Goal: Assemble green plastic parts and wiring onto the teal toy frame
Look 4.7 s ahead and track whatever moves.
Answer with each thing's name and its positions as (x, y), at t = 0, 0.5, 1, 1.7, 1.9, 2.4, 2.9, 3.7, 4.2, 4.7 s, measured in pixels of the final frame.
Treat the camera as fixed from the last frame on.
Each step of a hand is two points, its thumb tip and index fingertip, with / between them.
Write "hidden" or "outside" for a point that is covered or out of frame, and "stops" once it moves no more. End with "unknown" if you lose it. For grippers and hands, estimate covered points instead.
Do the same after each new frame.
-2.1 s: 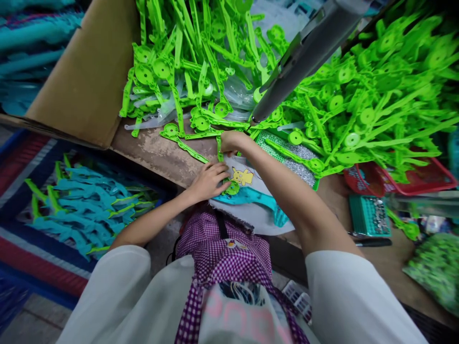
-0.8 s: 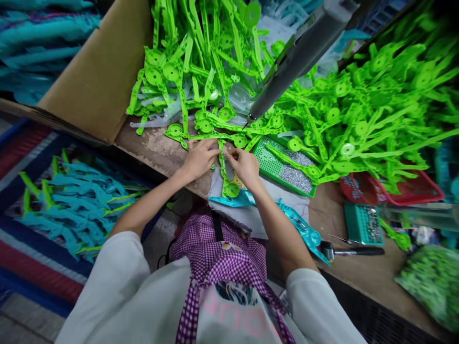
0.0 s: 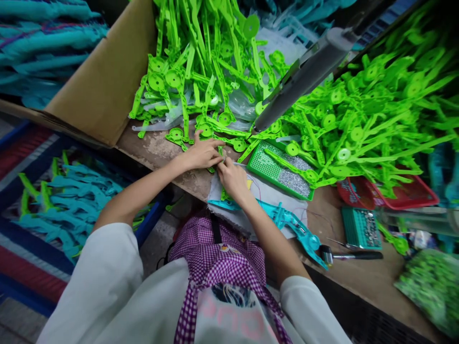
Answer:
left hand: (220, 158)/(222, 164) (221, 157)/(221, 162) (221, 157)/(221, 162) (221, 156)/(221, 162) (221, 156)/(221, 162) (221, 156)/(220, 162) (220, 164)/(223, 159) (221, 162)/(226, 160) (223, 178)/(225, 175) (226, 179)/(226, 177)
right hand: (219, 168)/(217, 167) (227, 175)/(220, 170) (226, 175)/(226, 176) (224, 177)/(227, 180) (225, 177)/(227, 179) (224, 176)/(224, 167) (226, 176)/(221, 170) (226, 176)/(220, 169) (230, 182)/(229, 182) (232, 193)/(229, 191)

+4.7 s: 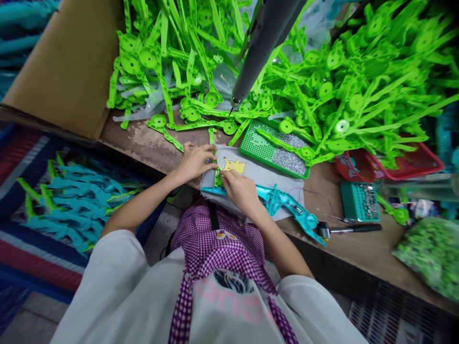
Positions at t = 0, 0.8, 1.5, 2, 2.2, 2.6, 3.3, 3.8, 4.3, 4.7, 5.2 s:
teal plastic toy frame: (273, 199) (275, 198) (279, 195) (283, 196) (286, 197) (284, 196) (284, 196) (292, 200) (291, 200) (274, 192) (274, 198)
left hand: (216, 164)/(216, 163) (217, 164)/(217, 160) (215, 174)/(229, 179) (214, 170)/(227, 179) (210, 167)/(226, 180) (210, 169)/(227, 179) (220, 179)/(233, 183) (222, 180)/(236, 183) (223, 181)/(238, 186) (213, 180)/(228, 175) (125, 123)/(124, 113)
right hand: (223, 178)/(220, 176) (234, 187)/(228, 182) (242, 187)/(234, 184) (247, 184)/(241, 182) (249, 183)/(242, 180) (248, 184)/(240, 183) (247, 182)/(241, 183) (258, 185)/(252, 183) (257, 185)/(253, 181) (269, 188)/(267, 184) (265, 193)/(262, 191)

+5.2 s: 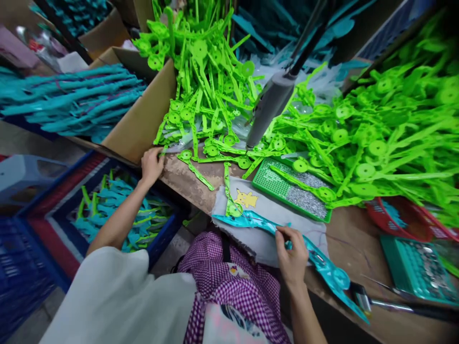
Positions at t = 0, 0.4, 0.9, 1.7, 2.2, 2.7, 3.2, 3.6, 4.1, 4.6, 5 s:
clear curved plastic insert: (177, 146) (177, 150) (214, 218) (217, 189) (221, 191) (224, 194) (225, 192) (226, 197) (222, 192) stops
green plastic limb cover half: (195, 170) (195, 170) (195, 170) (195, 170) (195, 170) (195, 170) (195, 170) (195, 170) (188, 166) (189, 181) (184, 198)
left hand: (164, 154)/(165, 147) (166, 159)/(167, 158) (189, 208)/(195, 203) (218, 177)/(212, 162) (224, 186)/(221, 170) (226, 188)/(223, 168) (225, 183)/(227, 172) (227, 182)/(230, 175) (202, 182)/(204, 172) (205, 191)/(205, 188) (162, 172)/(169, 177)
right hand: (276, 230)/(273, 227) (269, 232)/(265, 229) (227, 212)/(221, 201) (238, 183)/(227, 173) (243, 204)/(236, 196) (241, 207)/(234, 197) (240, 207)/(232, 198) (239, 207)/(232, 199) (248, 203)/(242, 191) (234, 199)/(224, 191) (220, 222)/(212, 203)

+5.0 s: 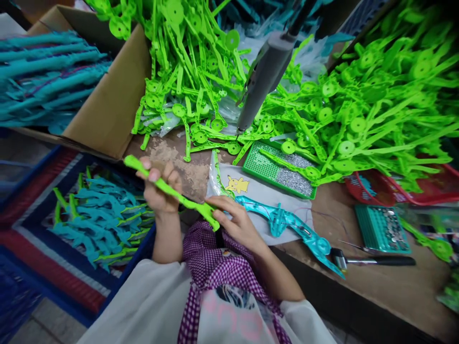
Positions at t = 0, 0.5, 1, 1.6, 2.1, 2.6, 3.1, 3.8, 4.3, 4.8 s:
green plastic limb cover half: (172, 192) (227, 181) (221, 178) (220, 180) (219, 178) stops
left hand: (142, 164)/(152, 169) (199, 143)/(206, 148) (212, 161)/(217, 154) (217, 164)/(218, 159) (215, 164)/(217, 159) (216, 164)/(218, 159) (216, 164)/(218, 160) (224, 157)/(217, 160) (221, 152)/(218, 154) (218, 155)/(217, 155)
right hand: (214, 212)/(204, 194) (243, 211)/(244, 196) (233, 203)/(232, 191) (229, 203)/(226, 192) (225, 203)/(223, 192) stops

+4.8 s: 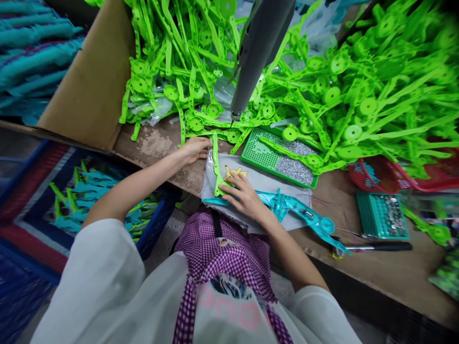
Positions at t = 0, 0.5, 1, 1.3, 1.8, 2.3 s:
left hand: (214, 145)/(213, 145) (213, 146)/(213, 145) (215, 144)/(213, 146) (220, 142)/(213, 146) (217, 143)/(213, 146) (223, 149)/(212, 149)
right hand: (223, 197)/(218, 188) (212, 160)/(213, 152) (211, 163)/(210, 156) (211, 162)/(210, 156) (220, 202)/(213, 189) (229, 197)/(221, 194)

